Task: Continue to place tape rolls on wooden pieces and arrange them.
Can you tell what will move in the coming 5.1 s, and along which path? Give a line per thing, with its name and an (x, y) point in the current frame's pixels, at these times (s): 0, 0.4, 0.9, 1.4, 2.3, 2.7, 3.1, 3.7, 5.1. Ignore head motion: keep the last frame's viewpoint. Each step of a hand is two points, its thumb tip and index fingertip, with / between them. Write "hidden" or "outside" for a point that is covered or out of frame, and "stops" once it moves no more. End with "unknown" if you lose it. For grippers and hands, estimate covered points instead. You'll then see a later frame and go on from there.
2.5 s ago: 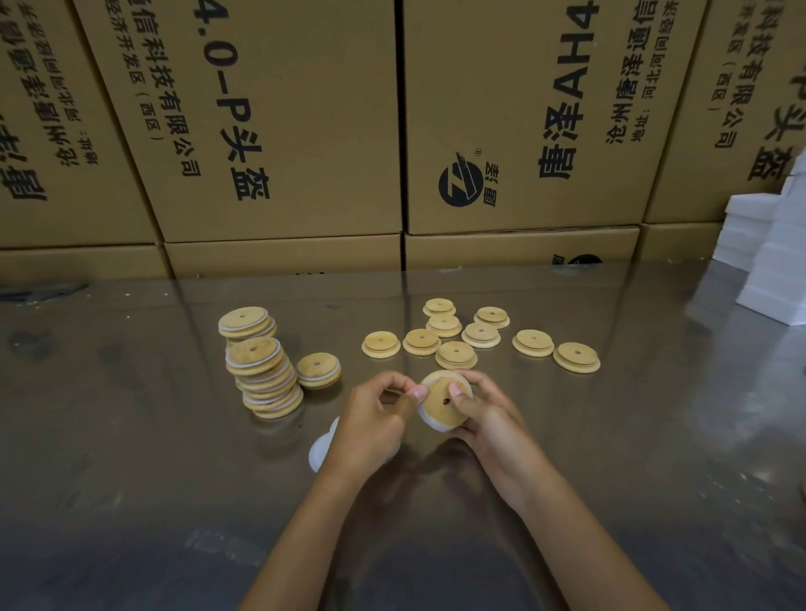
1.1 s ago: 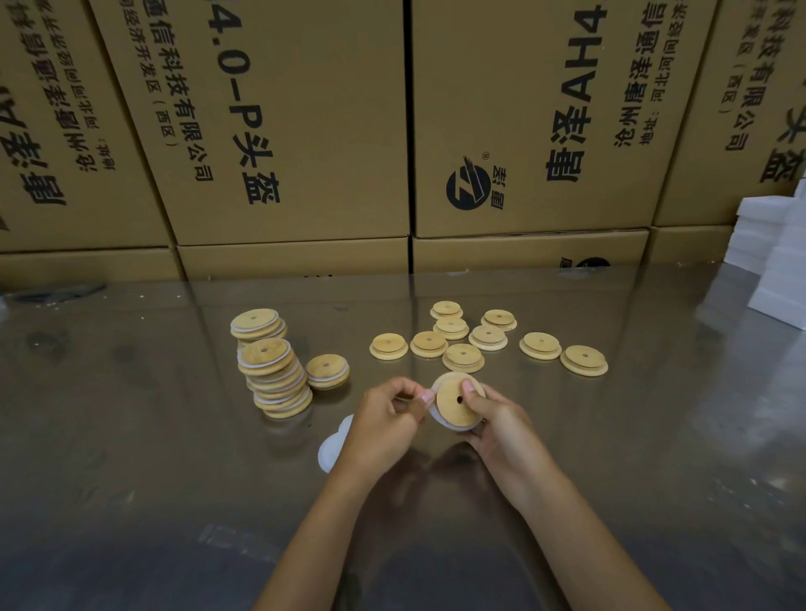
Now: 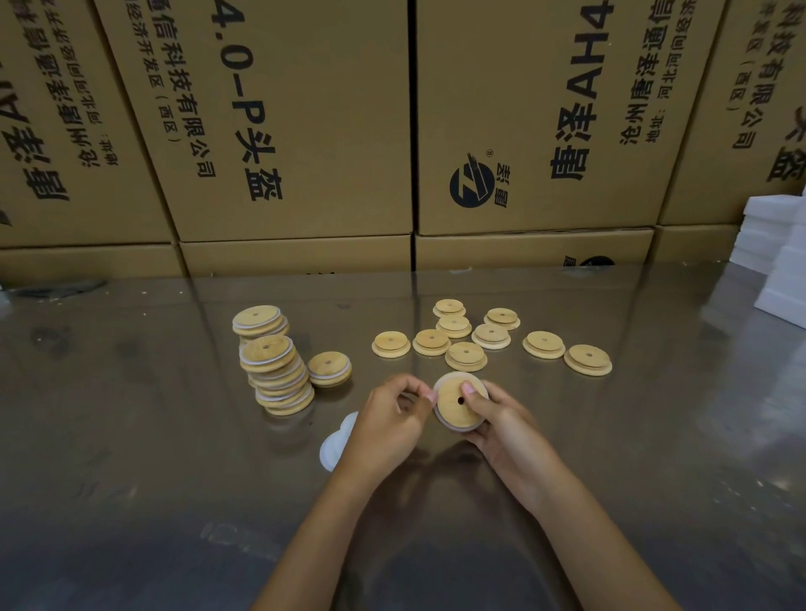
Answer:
round wooden lid: (460, 401) (451, 398) (370, 370) (357, 376) (332, 373) stops
round wooden lid with seal: (330, 368) (330, 368) (330, 368) (332, 360) (314, 350) stops
round wooden lid: (466, 357) (466, 357) (466, 357) (466, 357) (466, 357) (466, 357) (466, 357) (455, 384) (470, 397)
white silicone ring: (458, 402) (451, 400) (371, 371) (355, 378) hidden hidden hidden hidden hidden
left hand: (431, 391)/(436, 400) (448, 410)/(439, 378) (383, 383)/(349, 340) (328, 384)/(331, 369) (358, 383)/(345, 392) (377, 391)/(383, 392) (390, 398)/(398, 399) (388, 404)/(397, 407) (386, 411)/(386, 417)
right hand: (461, 388)/(444, 384) (458, 382)/(439, 386) (449, 385)/(430, 396) (449, 390)/(430, 401) (452, 392)/(434, 404) (455, 415)/(462, 379) (453, 400)/(469, 365) (455, 384)/(463, 384) (463, 404)/(472, 376)

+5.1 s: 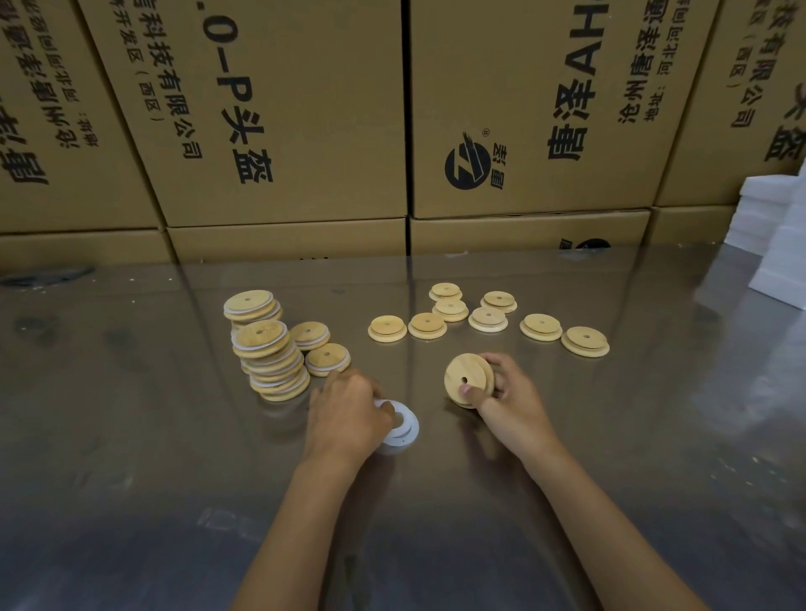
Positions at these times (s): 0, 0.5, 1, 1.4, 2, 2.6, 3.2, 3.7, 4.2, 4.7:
round wooden lid: (469, 379) (469, 380) (451, 381) (433, 400) (443, 391) (460, 380) (456, 373) (454, 385) (458, 380) (469, 375)
white silicone ring: (397, 422) (396, 422) (451, 386) (432, 392) (442, 390) (459, 379) (455, 372) (454, 385) (455, 383) (467, 376)
left hand: (384, 395)/(384, 401) (388, 399)/(392, 394) (436, 367)/(436, 367) (425, 364)/(423, 361) (420, 372)/(434, 355) (433, 384)/(435, 362) (436, 368)/(440, 360) (439, 369)/(437, 373) (428, 372)/(433, 378) (450, 383)/(445, 392)
right hand: (461, 387)/(470, 359) (461, 390)/(466, 361) (468, 364)/(443, 366) (433, 391)/(422, 378) (444, 380)/(434, 370) (466, 370)/(454, 360) (459, 376)/(463, 360) (453, 374)/(448, 368) (465, 371)/(456, 360) (474, 365)/(466, 356)

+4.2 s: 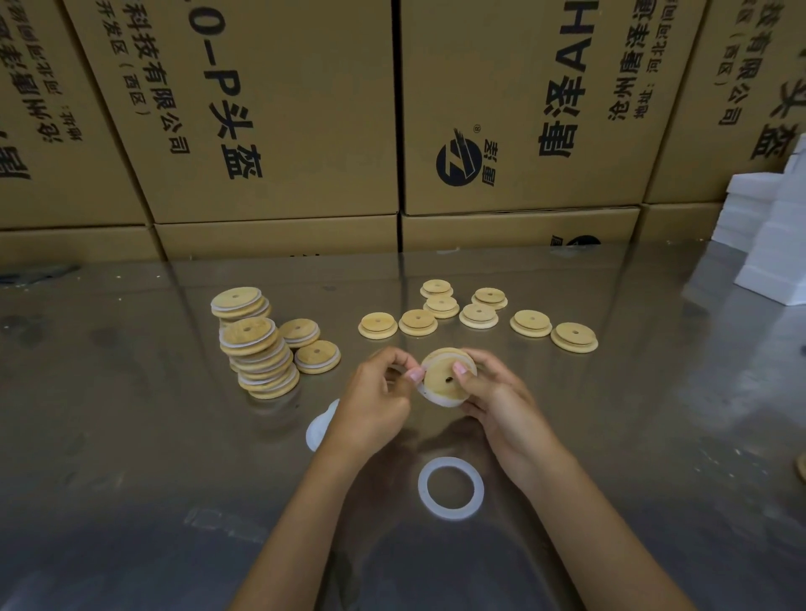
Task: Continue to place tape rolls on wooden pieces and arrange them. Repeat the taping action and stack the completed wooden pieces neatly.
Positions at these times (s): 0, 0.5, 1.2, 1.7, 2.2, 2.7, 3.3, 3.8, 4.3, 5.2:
round wooden lid: (447, 377) (458, 372) (449, 381) (459, 373) (460, 370) (433, 367) (333, 362) (318, 355) (322, 364) (322, 364)
white silicone ring: (445, 379) (456, 373) (448, 379) (455, 375) (459, 371) (434, 368) (333, 363) (318, 356) hidden hidden
left hand: (417, 368)/(422, 374) (439, 380)/(435, 389) (425, 373)/(416, 395) (425, 368)/(424, 388) (432, 376)/(436, 383) (404, 358)/(409, 357) (337, 378)/(318, 358) (349, 370)/(330, 363) (383, 380)/(387, 363) (416, 390)/(425, 390)
right hand: (454, 368)/(445, 356) (463, 362)/(455, 352) (436, 379)/(439, 368) (459, 365)/(446, 360) (456, 362)/(454, 358) (445, 369)/(440, 387) (437, 379)/(425, 380) (438, 413)/(423, 413) (441, 411)/(432, 411) (469, 332)/(480, 313)

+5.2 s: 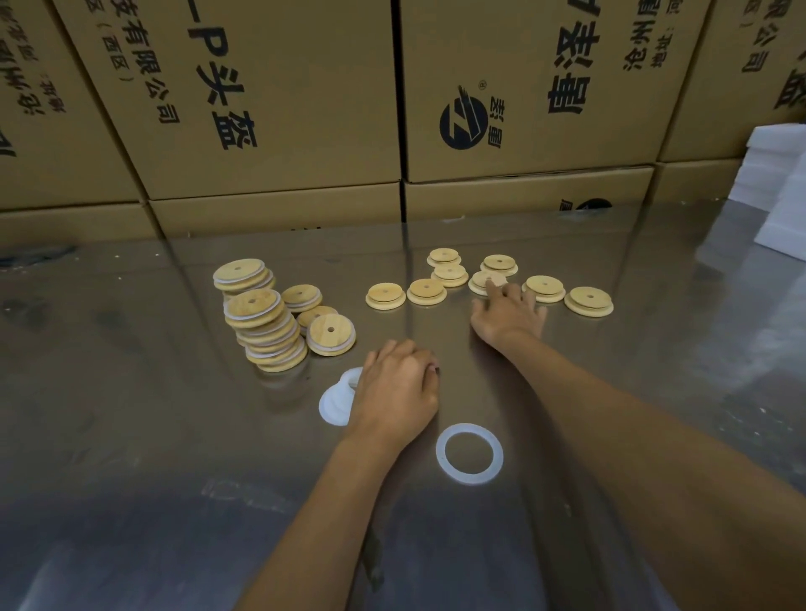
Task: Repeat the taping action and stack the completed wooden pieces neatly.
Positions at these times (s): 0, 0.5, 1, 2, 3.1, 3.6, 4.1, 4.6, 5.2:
round wooden lid: (487, 282) (473, 326) (478, 356) (464, 365) (465, 375) (470, 369) (485, 357) (475, 336) (464, 350)
white silicone ring: (470, 454) (470, 454) (479, 425) (462, 366) (464, 374) (467, 365) (480, 354) (474, 336) (463, 351)
left hand: (428, 358)/(438, 358) (441, 400)/(441, 403) (467, 394)/(470, 401) (430, 350)/(449, 340) (441, 348)/(463, 340) (440, 351)/(460, 339) (452, 357)/(440, 323) (461, 343)/(454, 333) (444, 339)/(439, 331)
right hand: (480, 299)/(490, 280) (472, 325)/(484, 323) (473, 374)/(474, 326) (447, 360)/(441, 353) (451, 354)/(441, 362) (463, 340)/(441, 350) (483, 326)/(459, 350) (479, 318)/(453, 321) (457, 350)/(450, 341)

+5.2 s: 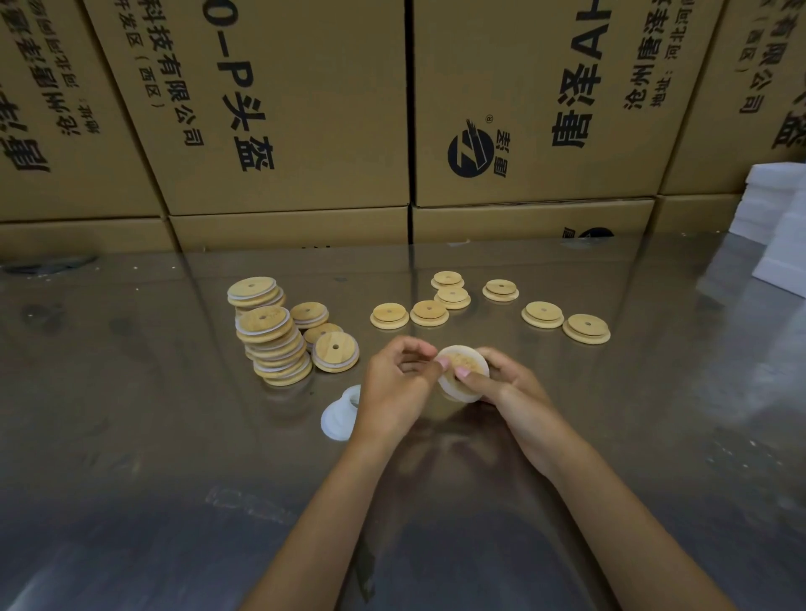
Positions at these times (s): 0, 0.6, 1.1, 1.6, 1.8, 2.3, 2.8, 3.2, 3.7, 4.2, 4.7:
round wooden lid: (461, 373) (465, 367) (470, 363) (467, 386) (468, 381) (486, 374) (476, 375) (474, 376) (475, 366) (381, 330) (374, 363)
white silicone ring: (461, 373) (464, 368) (469, 364) (466, 386) (465, 381) (482, 377) (474, 378) (473, 377) (475, 368) (381, 332) hidden
left hand: (444, 360)/(438, 353) (433, 358)/(440, 365) (448, 363)/(446, 371) (442, 367)/(443, 375) (439, 361)/(440, 371) (457, 370)/(456, 382) (450, 359)/(445, 373) (447, 358)/(447, 370) (470, 385)/(462, 343) (389, 347)/(362, 309) (346, 369)/(354, 353)
right hand: (456, 372)/(449, 362) (466, 364)/(457, 354) (471, 362)/(461, 352) (459, 368)/(456, 365) (465, 367)/(458, 360) (487, 355)/(467, 356) (476, 357)/(466, 354) (474, 358)/(466, 355) (488, 354)/(476, 354) (475, 356)/(462, 360) (475, 357)/(460, 363)

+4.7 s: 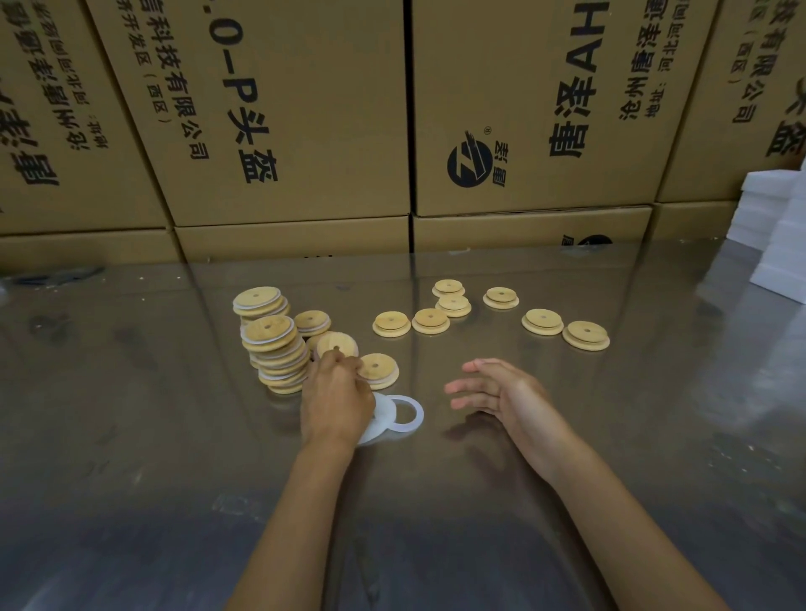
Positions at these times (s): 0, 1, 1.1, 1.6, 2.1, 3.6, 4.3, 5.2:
round wooden lid: (336, 348) (315, 338) stops
round wooden lid: (377, 370) (335, 360) (336, 358) (346, 357) stops
round wooden lid: (431, 321) (431, 321) (431, 321) (427, 320) (436, 337) (436, 382) (444, 378) (455, 374)
white silicone ring: (403, 413) (403, 413) (403, 413) (403, 413) (409, 415) (436, 382) (441, 382) (452, 370)
left hand: (349, 377)/(357, 361) (375, 371)/(378, 370) (376, 371)/(377, 369) (379, 367)/(382, 361) (398, 396)/(401, 391) (421, 370)/(422, 366) (417, 369)/(423, 372) (426, 364)/(430, 376)
right hand: (476, 364)/(461, 370) (451, 369)/(445, 355) (449, 351)/(447, 338) (421, 317)/(440, 312) (434, 349)/(438, 330) (433, 373)/(425, 361) (446, 366)/(433, 359) (456, 362)/(453, 360)

